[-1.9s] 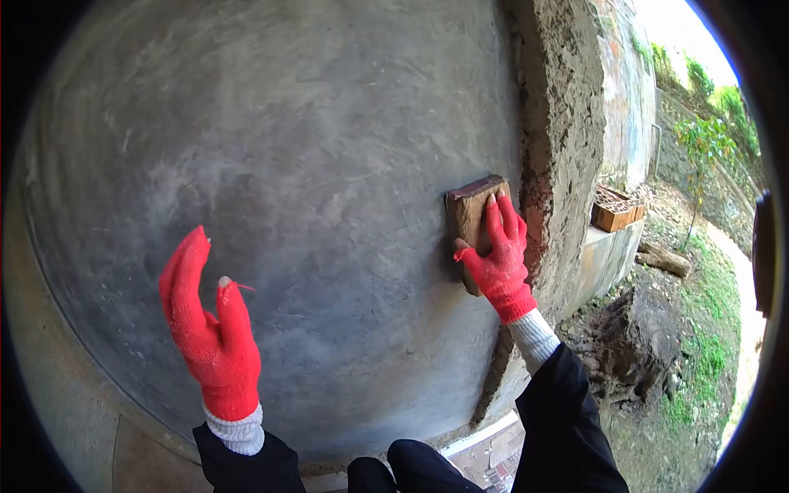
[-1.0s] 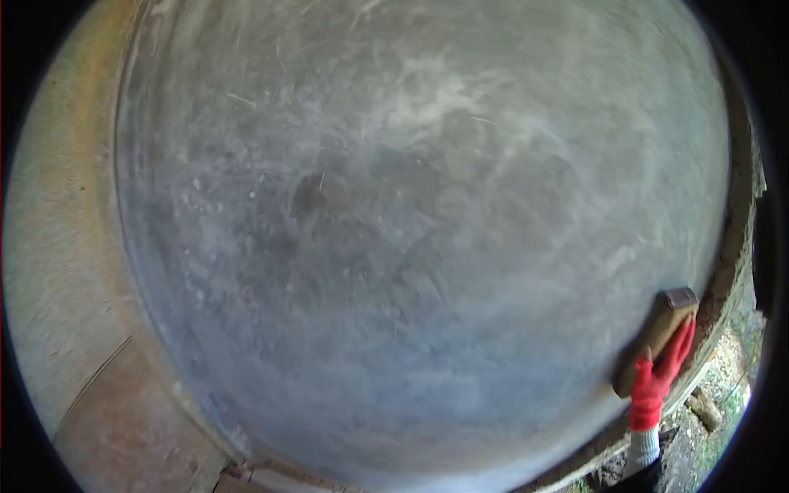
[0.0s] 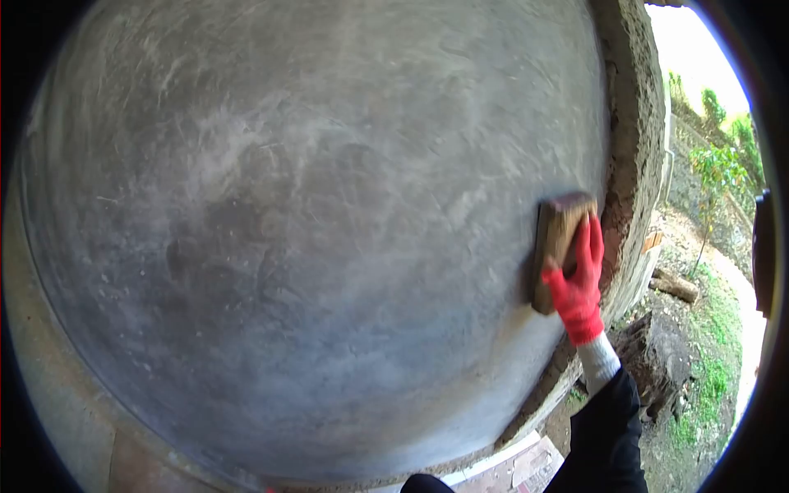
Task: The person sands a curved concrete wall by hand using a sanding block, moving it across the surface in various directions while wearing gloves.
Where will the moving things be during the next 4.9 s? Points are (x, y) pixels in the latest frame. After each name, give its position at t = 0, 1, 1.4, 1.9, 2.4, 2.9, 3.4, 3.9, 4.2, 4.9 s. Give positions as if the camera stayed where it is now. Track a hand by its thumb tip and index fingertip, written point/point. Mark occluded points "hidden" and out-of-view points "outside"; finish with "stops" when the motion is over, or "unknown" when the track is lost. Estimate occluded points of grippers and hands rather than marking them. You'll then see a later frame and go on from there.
wooden sanding block: (561, 250) (590, 176) (592, 109) (585, 105) (580, 177) (560, 246) (586, 136) (575, 40) (505, 275) (467, 167)
left hand: outside/(270, 487) (242, 142)/(230, 91) (236, 143)/(227, 94) (235, 144)/(228, 95) (239, 143)/(229, 96) stops
right hand: (547, 258)/(585, 215) (568, 195)/(605, 155) (576, 102)/(606, 71) (567, 102)/(598, 66) (557, 198)/(596, 144) (536, 288)/(567, 234) (570, 138)/(603, 98) (555, 24)/(584, 6) (488, 316)/(514, 265) (455, 214)/(475, 138)

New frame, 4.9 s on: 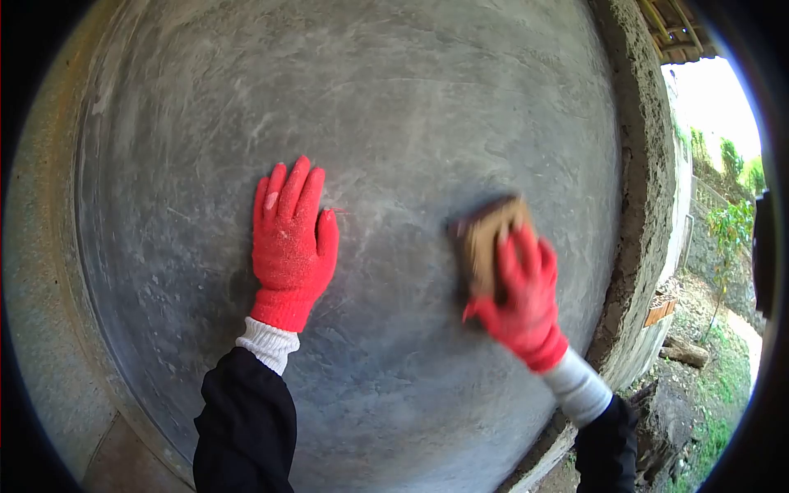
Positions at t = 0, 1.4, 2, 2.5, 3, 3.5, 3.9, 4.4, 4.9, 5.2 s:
wooden sanding block: (493, 253) (398, 106) (346, 126) (308, 113) (288, 123) (262, 99) (247, 187) (234, 239) (206, 239) (186, 254)
left hand: (322, 209)/(316, 166) (302, 284)/(284, 233) (382, 260)/(342, 191) (352, 154)/(307, 98) (322, 161)/(281, 111) (289, 143)/(263, 87) (281, 228)/(243, 172) (267, 277)/(231, 226) (232, 276)/(195, 223) (208, 289)/(174, 244)
right hand: (479, 288)/(502, 231) (369, 136)/(405, 71) (336, 158)/(350, 109) (426, 291)/(426, 236) (461, 371)/(459, 334) (421, 312)/(406, 280) (504, 216)/(485, 193) (407, 193)/(388, 161) (357, 173)/(344, 148) (349, 176)/(345, 157)

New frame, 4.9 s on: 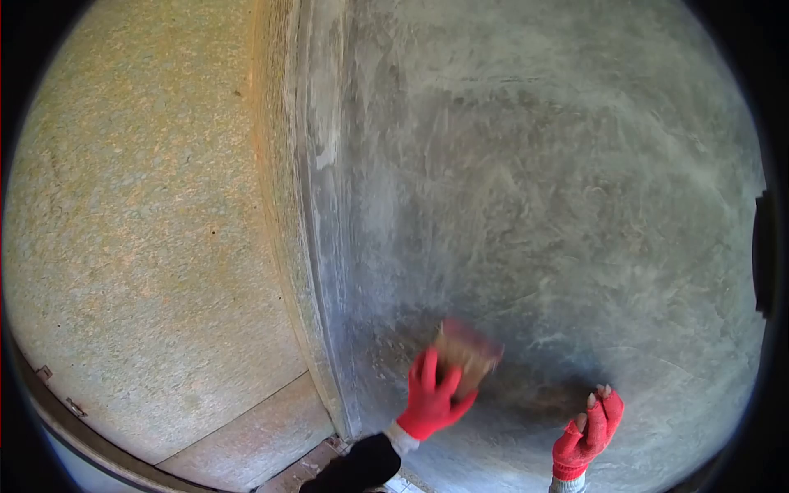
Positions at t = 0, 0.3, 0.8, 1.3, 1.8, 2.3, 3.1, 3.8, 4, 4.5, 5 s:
wooden sanding block: (461, 360) (438, 353) (405, 339) (390, 327) (374, 300) (367, 317) (439, 274) (589, 413) (704, 427) hidden (680, 473)
left hand: (470, 387)/(458, 361) (447, 381)/(432, 355) (421, 363)/(403, 338) (409, 354)/(383, 327) (395, 325)/(364, 294) (388, 336)/(362, 308) (461, 318)/(434, 268) (516, 436)/(536, 393) (539, 421)/(558, 387) (583, 423)/(592, 401) (592, 422)/(602, 400)
right hand: (583, 415)/(590, 394) (580, 406)/(589, 385) (564, 396)/(580, 381) (557, 402)/(572, 385) (561, 412)/(566, 394) (481, 433)/(498, 414) (428, 462)/(452, 448) (548, 424)/(603, 437) unknown

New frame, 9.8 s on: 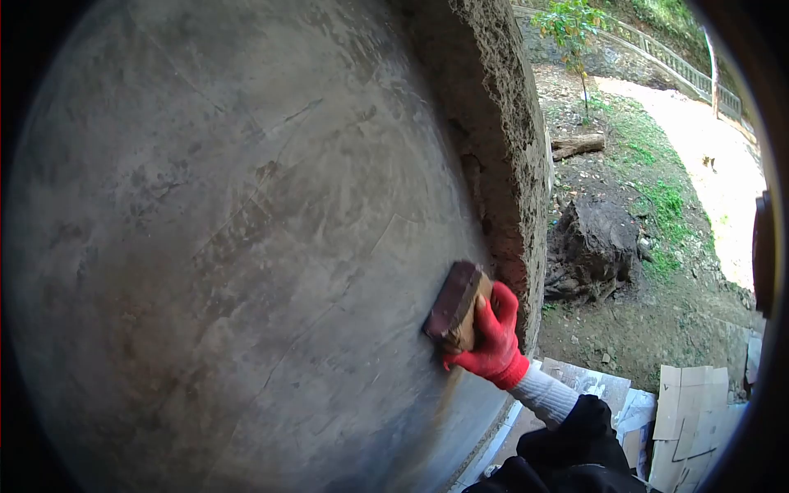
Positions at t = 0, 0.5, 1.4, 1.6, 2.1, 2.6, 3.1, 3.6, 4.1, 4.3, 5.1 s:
wooden sanding block: hidden (458, 288) (388, 303) (406, 337) (359, 360) (288, 401) (276, 458) outside outside outside outside

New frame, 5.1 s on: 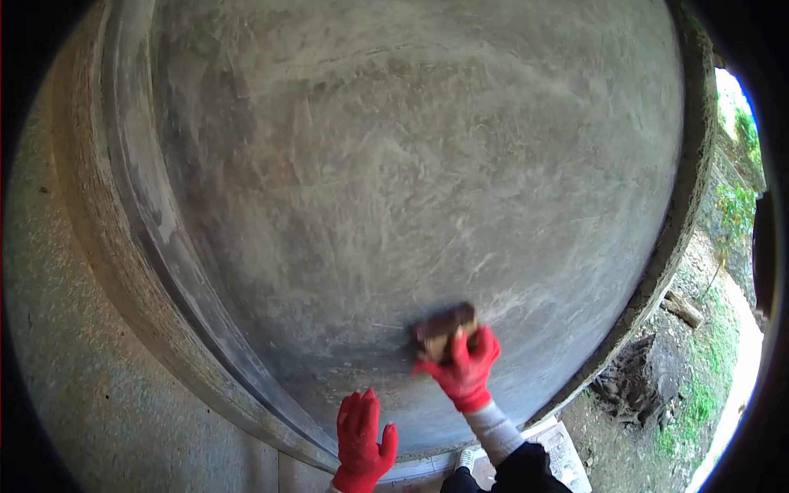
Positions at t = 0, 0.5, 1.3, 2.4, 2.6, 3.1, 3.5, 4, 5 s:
wooden sanding block: (448, 335) (426, 329) (393, 286) (339, 362) (278, 279) (246, 267) (296, 343) (397, 330) (589, 327)
left hand: (392, 424)/(375, 396) (443, 399)/(413, 369) (423, 313)/(396, 294) (363, 360)/(338, 349) (321, 298)/(273, 269) (292, 296)/(244, 267) (332, 352)/(297, 336) (433, 349)/(405, 329) (465, 309)/(449, 284)
right hand: (418, 357)/(455, 325) (399, 356)/(433, 314) (469, 365)/(476, 327) (464, 391)/(465, 367) (468, 399)/(470, 375) (478, 412)/(478, 390) (466, 426)/(467, 406) (425, 411)/(442, 373) (566, 337)/(602, 326)

